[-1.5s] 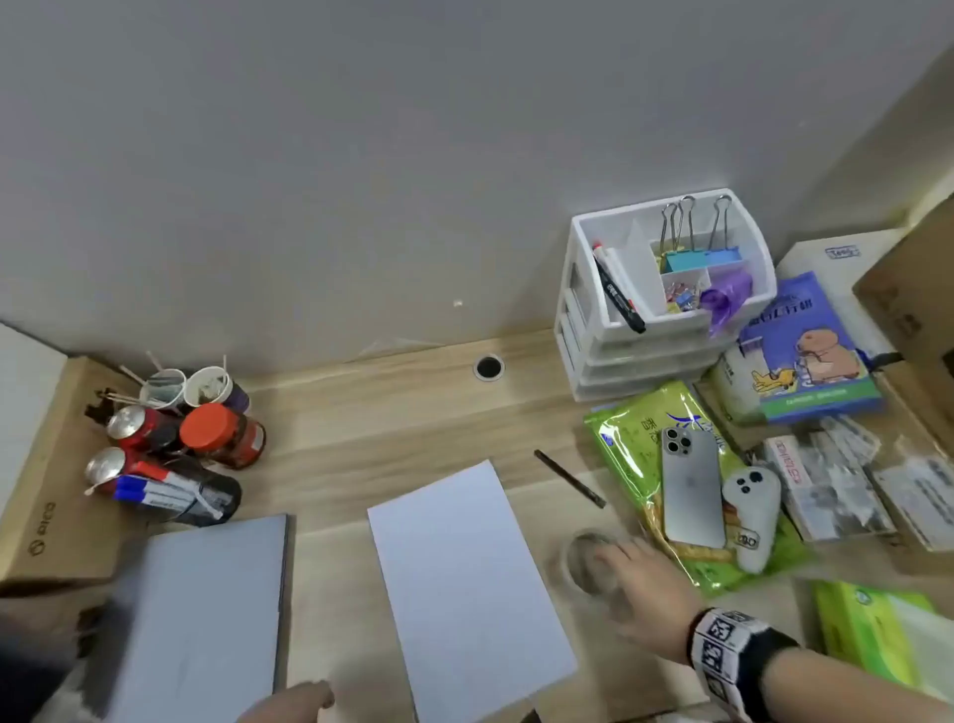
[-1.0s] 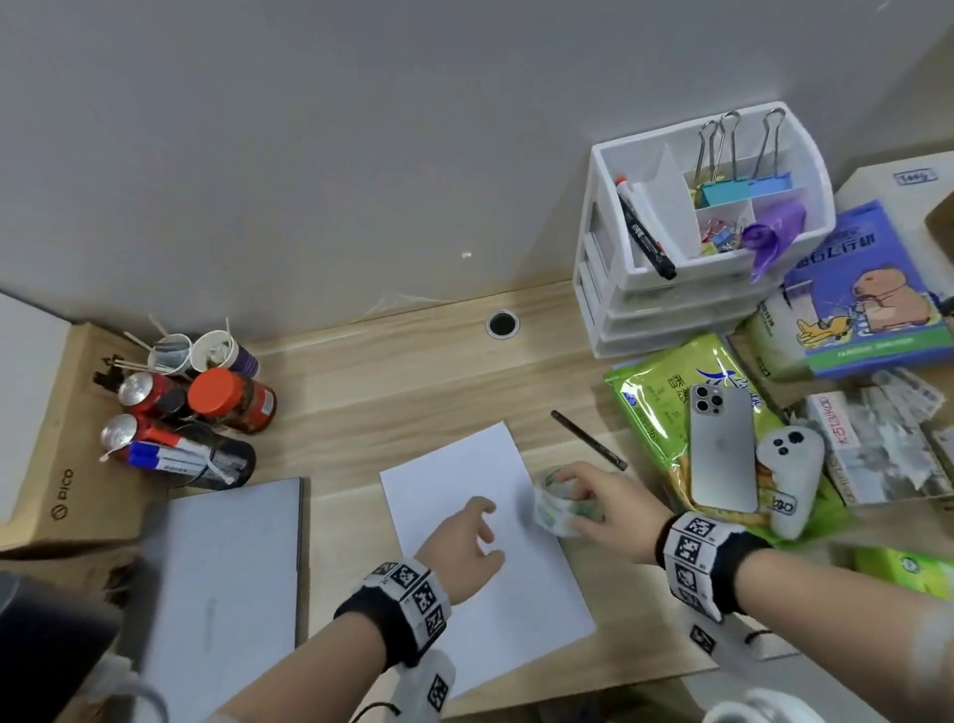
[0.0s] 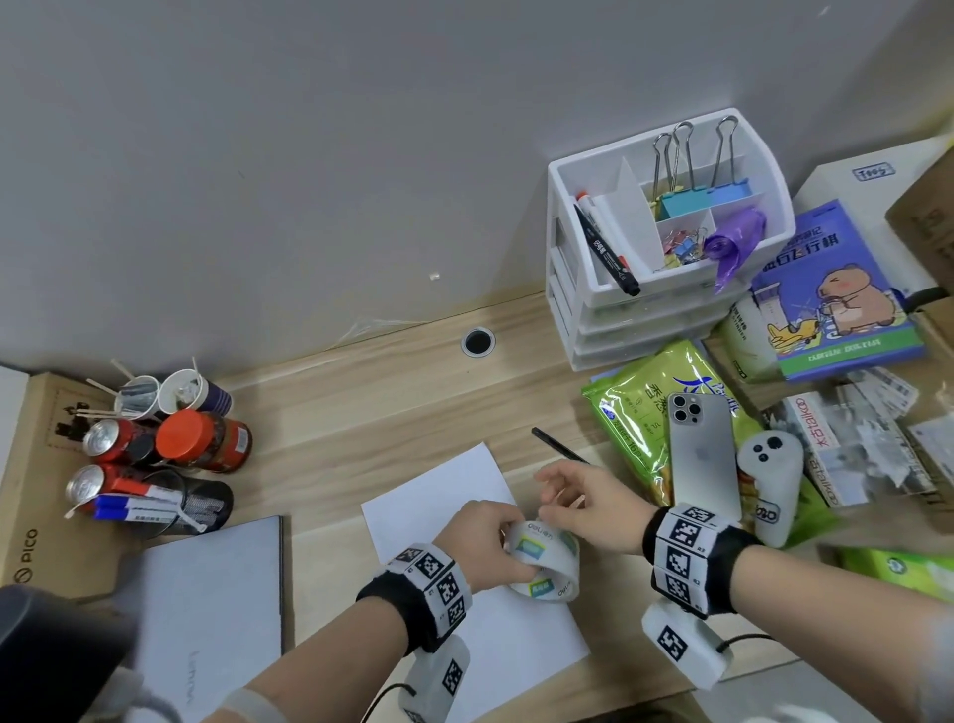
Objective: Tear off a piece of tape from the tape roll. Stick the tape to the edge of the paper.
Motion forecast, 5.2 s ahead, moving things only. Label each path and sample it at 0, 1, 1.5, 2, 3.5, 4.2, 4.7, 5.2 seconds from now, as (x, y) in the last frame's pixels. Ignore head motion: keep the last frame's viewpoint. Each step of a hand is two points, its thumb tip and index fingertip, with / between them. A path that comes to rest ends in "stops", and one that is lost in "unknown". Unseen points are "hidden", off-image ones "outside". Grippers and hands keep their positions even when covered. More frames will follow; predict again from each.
roll of clear tape: (544, 561) (560, 535) (592, 543) stops
white sheet of paper: (484, 599) (484, 599) (484, 599) (484, 599) (484, 599) (465, 570) (475, 566) (453, 521)
piece of clear tape: hidden hidden (560, 486) (436, 478) (412, 481) (409, 468) (423, 459) (414, 409)
left hand: (540, 568)/(518, 551) (558, 539)/(527, 531) (542, 526)/(538, 517) (427, 488)/(429, 501) (432, 486)/(425, 517) (426, 472)/(420, 466) (430, 469)/(419, 482) (410, 424)/(398, 437)
right hand: (540, 511)/(535, 489) (625, 468)/(631, 460) (553, 507)/(560, 474) (432, 489)/(433, 465) (423, 472)/(411, 475) (426, 465)/(412, 464) (430, 464)/(419, 447) (422, 418)/(430, 416)

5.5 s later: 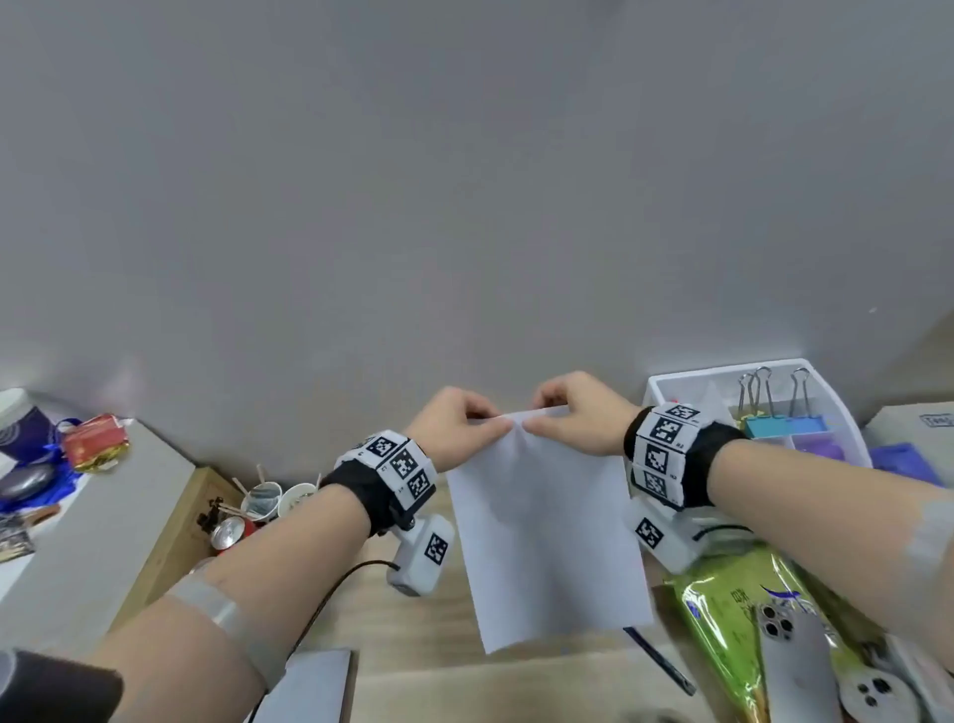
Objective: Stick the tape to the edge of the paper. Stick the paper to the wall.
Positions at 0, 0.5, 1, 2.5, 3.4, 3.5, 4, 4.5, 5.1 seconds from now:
white sheet of paper: (546, 534) (531, 328) (517, 286) (514, 291) (508, 282) stops
piece of clear tape: (516, 495) (508, 351) (497, 166) hidden hidden hidden hidden hidden hidden
left hand: (507, 423)/(501, 441) (491, 219)/(478, 243) (487, 178)/(433, 213) (400, 45)/outside (396, 7)/outside (397, 6)/outside (400, 10)/outside (400, 12)/outside (400, 12)/outside
right hand: (528, 422)/(542, 428) (523, 211)/(538, 228) (513, 178)/(552, 205) (493, 179)/(479, 201) (482, 166)/(475, 195) (491, 147)/(479, 174) (496, 173)/(486, 200) (496, 182)/(485, 202) (567, 153)/(549, 173)

